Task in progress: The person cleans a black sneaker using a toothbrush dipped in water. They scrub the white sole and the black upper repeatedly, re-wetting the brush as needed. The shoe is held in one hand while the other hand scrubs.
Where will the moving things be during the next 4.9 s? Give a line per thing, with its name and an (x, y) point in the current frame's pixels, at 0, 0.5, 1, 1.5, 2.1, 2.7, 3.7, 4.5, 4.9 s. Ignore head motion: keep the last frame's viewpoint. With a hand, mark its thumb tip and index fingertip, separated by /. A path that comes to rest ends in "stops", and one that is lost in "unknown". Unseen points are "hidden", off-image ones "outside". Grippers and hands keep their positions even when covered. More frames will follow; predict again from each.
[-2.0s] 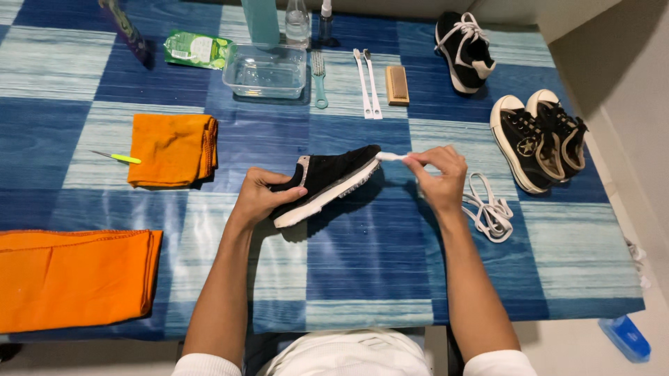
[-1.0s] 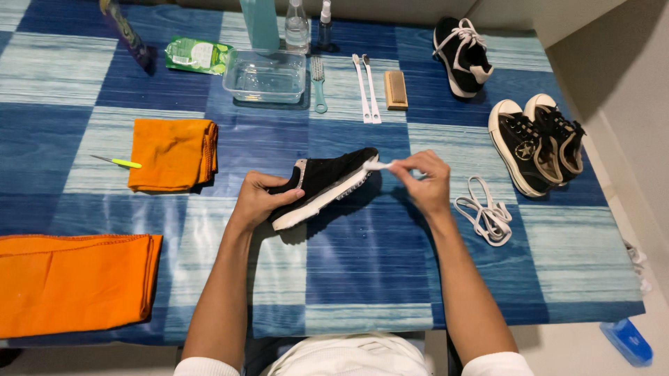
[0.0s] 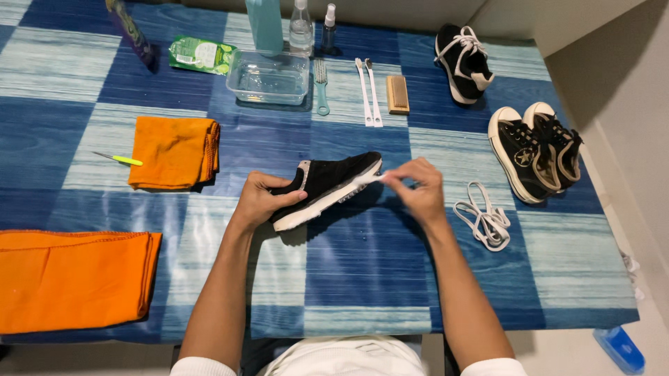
white toothbrush: (385, 178) (393, 167) (383, 174) (390, 167) (368, 183) (372, 183) (393, 168) (381, 175) (372, 183)
right hand: (383, 174)/(388, 174) (391, 166)/(395, 165) (380, 174)/(384, 173) (388, 169)/(393, 170) (367, 182)/(372, 182) (372, 183)/(377, 182) (391, 165)/(396, 168) (379, 174)/(384, 173) (371, 180)/(378, 180)

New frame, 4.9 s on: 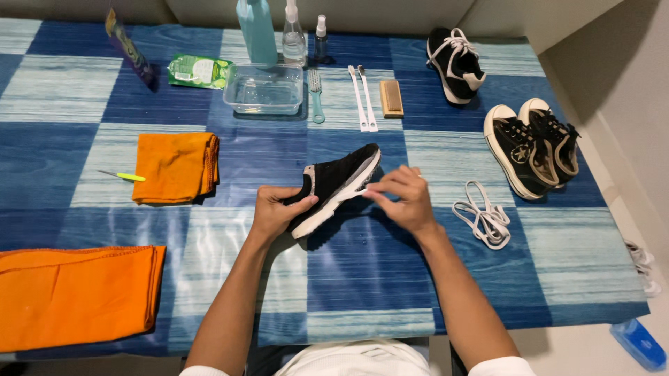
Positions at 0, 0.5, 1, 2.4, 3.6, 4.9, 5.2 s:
white toothbrush: (368, 189) (391, 173) (403, 159) (392, 170) (392, 171) (393, 170) (373, 183)
right hand: (367, 186)/(374, 186) (386, 171)/(392, 172) (397, 162)/(400, 163) (387, 168)/(392, 171) (391, 167)/(395, 167) (393, 173)/(395, 173) (370, 184)/(374, 186)

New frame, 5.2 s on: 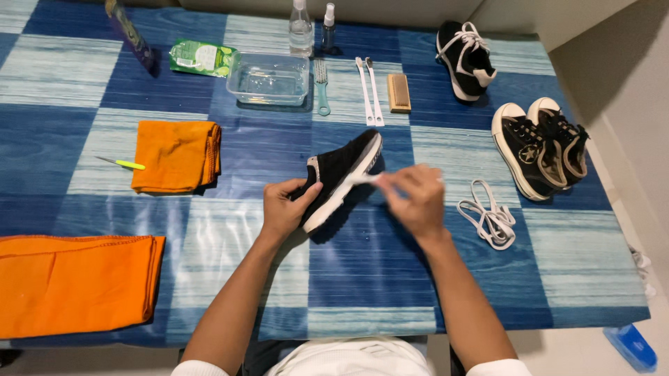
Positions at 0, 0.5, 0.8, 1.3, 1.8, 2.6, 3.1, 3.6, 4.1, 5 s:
white toothbrush: (380, 180) (387, 168) (356, 201) (378, 181) (360, 201) (344, 214) (343, 212) (380, 174) (370, 185) (366, 190)
right hand: (378, 181)/(381, 182) (380, 177)/(384, 178) (355, 201)/(358, 202) (372, 187)/(376, 189) (356, 200)/(360, 200) (344, 209)/(348, 209) (342, 209)/(346, 208) (373, 183)/(376, 183) (364, 188)/(369, 188) (361, 193)/(363, 194)

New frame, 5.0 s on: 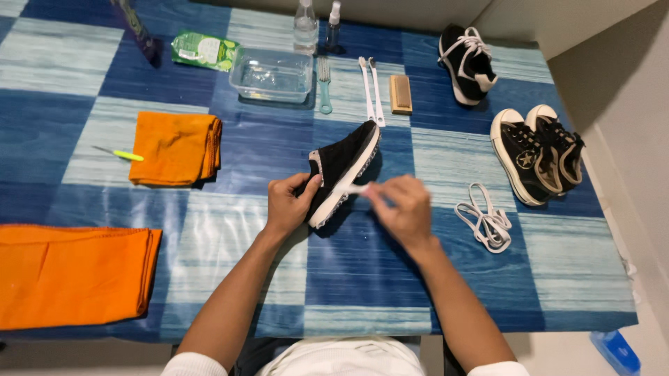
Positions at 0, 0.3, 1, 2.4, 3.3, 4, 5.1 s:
white toothbrush: (369, 189) (380, 181) (350, 210) (378, 116) (272, 81) (282, 76) (328, 74)
right hand: (364, 192)/(366, 193) (373, 186)/(376, 187) (358, 204)/(356, 204) (388, 121)/(388, 110) (288, 75)/(276, 79) (292, 72)/(286, 79) (342, 76)/(334, 73)

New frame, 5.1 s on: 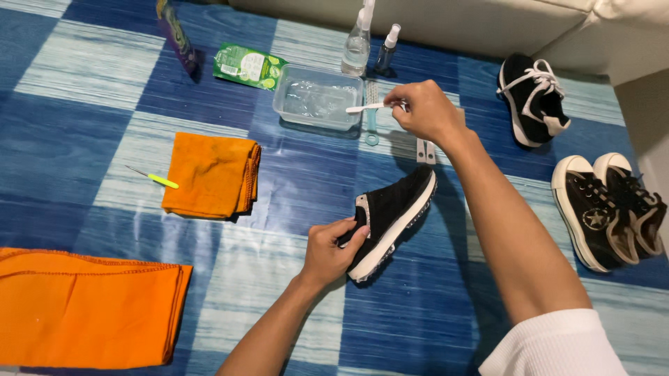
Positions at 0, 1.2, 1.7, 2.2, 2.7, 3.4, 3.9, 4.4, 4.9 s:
white toothbrush: (380, 106) (389, 106) (430, 176) (413, 242) (401, 260) (403, 271) (403, 265) (399, 278) (406, 275)
left hand: (367, 229)/(366, 229) (365, 228)/(365, 231) (357, 218)/(357, 231) (359, 223)/(360, 233) (364, 218)/(367, 222) (367, 222)/(369, 225) stops
right hand: (396, 109)/(387, 105) (402, 107)/(391, 104) (435, 182)/(437, 171) (411, 243)/(416, 241) (405, 251)/(412, 255) (408, 268)/(412, 267) (399, 268)/(411, 266) (397, 275)/(408, 275) (400, 280)/(412, 279)

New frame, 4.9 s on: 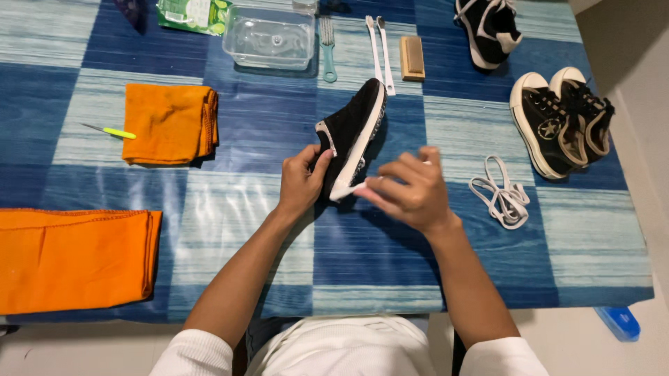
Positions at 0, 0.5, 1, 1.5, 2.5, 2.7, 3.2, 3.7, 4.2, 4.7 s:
white toothbrush: (362, 186) (365, 185) (353, 199) (355, 198) (366, 181) (375, 170) (374, 177) (360, 197) (368, 181) (401, 141)
right hand: (356, 191)/(368, 190) (359, 189)/(369, 187) (350, 198)/(360, 197) (354, 195)/(363, 192) (365, 178)/(374, 176) (373, 172)/(381, 170) (373, 170)/(382, 174) (359, 187)/(367, 186) (367, 175)/(375, 177) (393, 143)/(401, 148)

